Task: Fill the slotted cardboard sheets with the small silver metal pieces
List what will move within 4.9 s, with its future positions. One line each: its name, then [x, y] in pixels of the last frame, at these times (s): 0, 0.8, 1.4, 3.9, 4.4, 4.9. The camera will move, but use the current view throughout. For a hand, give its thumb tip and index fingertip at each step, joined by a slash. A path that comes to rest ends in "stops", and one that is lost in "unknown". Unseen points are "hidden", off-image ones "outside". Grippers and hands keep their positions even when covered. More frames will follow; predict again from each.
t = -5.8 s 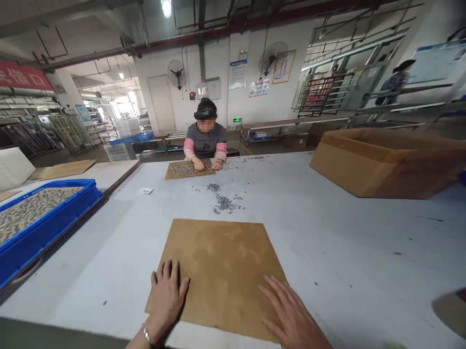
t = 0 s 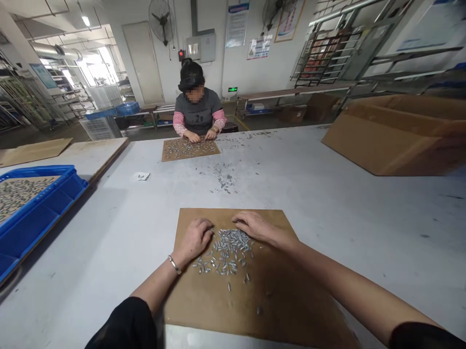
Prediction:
pile of small silver metal pieces: [231, 247] [234, 250] [237, 239] hidden hidden [222, 253]
handful of small silver metal pieces: [223, 179] [223, 179] [223, 179] [202, 179] [198, 177] hidden
left hand: [212, 231]/[215, 226] [217, 266]/[221, 257] [205, 228]/[210, 227] [201, 227]/[202, 228] unknown
right hand: [235, 225]/[229, 225] [250, 253]/[237, 244] [265, 223]/[256, 218] [206, 177]/[210, 173] [198, 180]/[199, 181] unknown

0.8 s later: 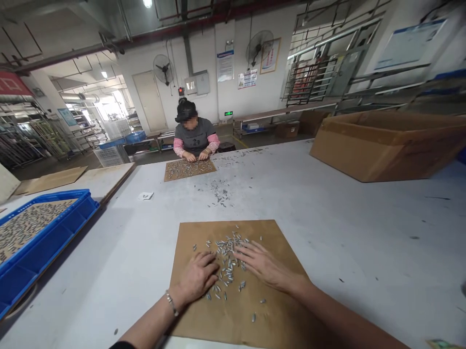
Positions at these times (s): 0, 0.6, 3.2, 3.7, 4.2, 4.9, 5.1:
pile of small silver metal pieces: [229, 258] [232, 247] hidden hidden [220, 263] [231, 271] [231, 268]
handful of small silver metal pieces: [220, 195] [220, 195] [201, 194] [197, 193] hidden hidden hidden
left hand: [216, 275]/[220, 267] [203, 239]/[209, 238] [202, 240]/[202, 241] unknown
right hand: [247, 263]/[235, 255] [261, 233]/[253, 229] [207, 193]/[210, 189] [199, 196]/[200, 197] unknown

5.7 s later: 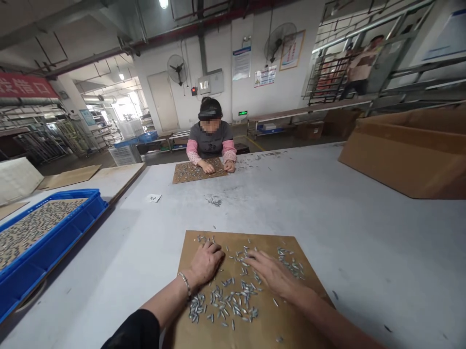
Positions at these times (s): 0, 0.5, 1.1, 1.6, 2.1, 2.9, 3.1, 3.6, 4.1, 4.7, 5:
pile of small silver metal pieces: [237, 286] [213, 251] stops
few small silver metal pieces: [214, 201] [214, 201] [213, 200] [218, 203] [216, 204] [220, 212] [222, 214] [219, 214] [217, 221] [213, 203] [220, 235]
left hand: [221, 257]/[224, 258] [207, 240]/[212, 242] [200, 228]/[205, 230] [200, 229]/[205, 231] [200, 229]/[205, 230] [200, 229]/[205, 231] [200, 229]/[205, 230] [200, 229]/[205, 230] [201, 229]/[206, 231] [201, 229]/[206, 231] [210, 234]/[213, 230]
right hand: [261, 263]/[247, 260] [216, 226]/[214, 225] [221, 207]/[212, 205] [224, 208]/[221, 211] [223, 210]/[216, 208] [228, 218]/[224, 221] [230, 221]/[226, 224] [226, 218]/[223, 221] [224, 228]/[223, 231] [218, 208]/[216, 210] [227, 250]/[218, 240]

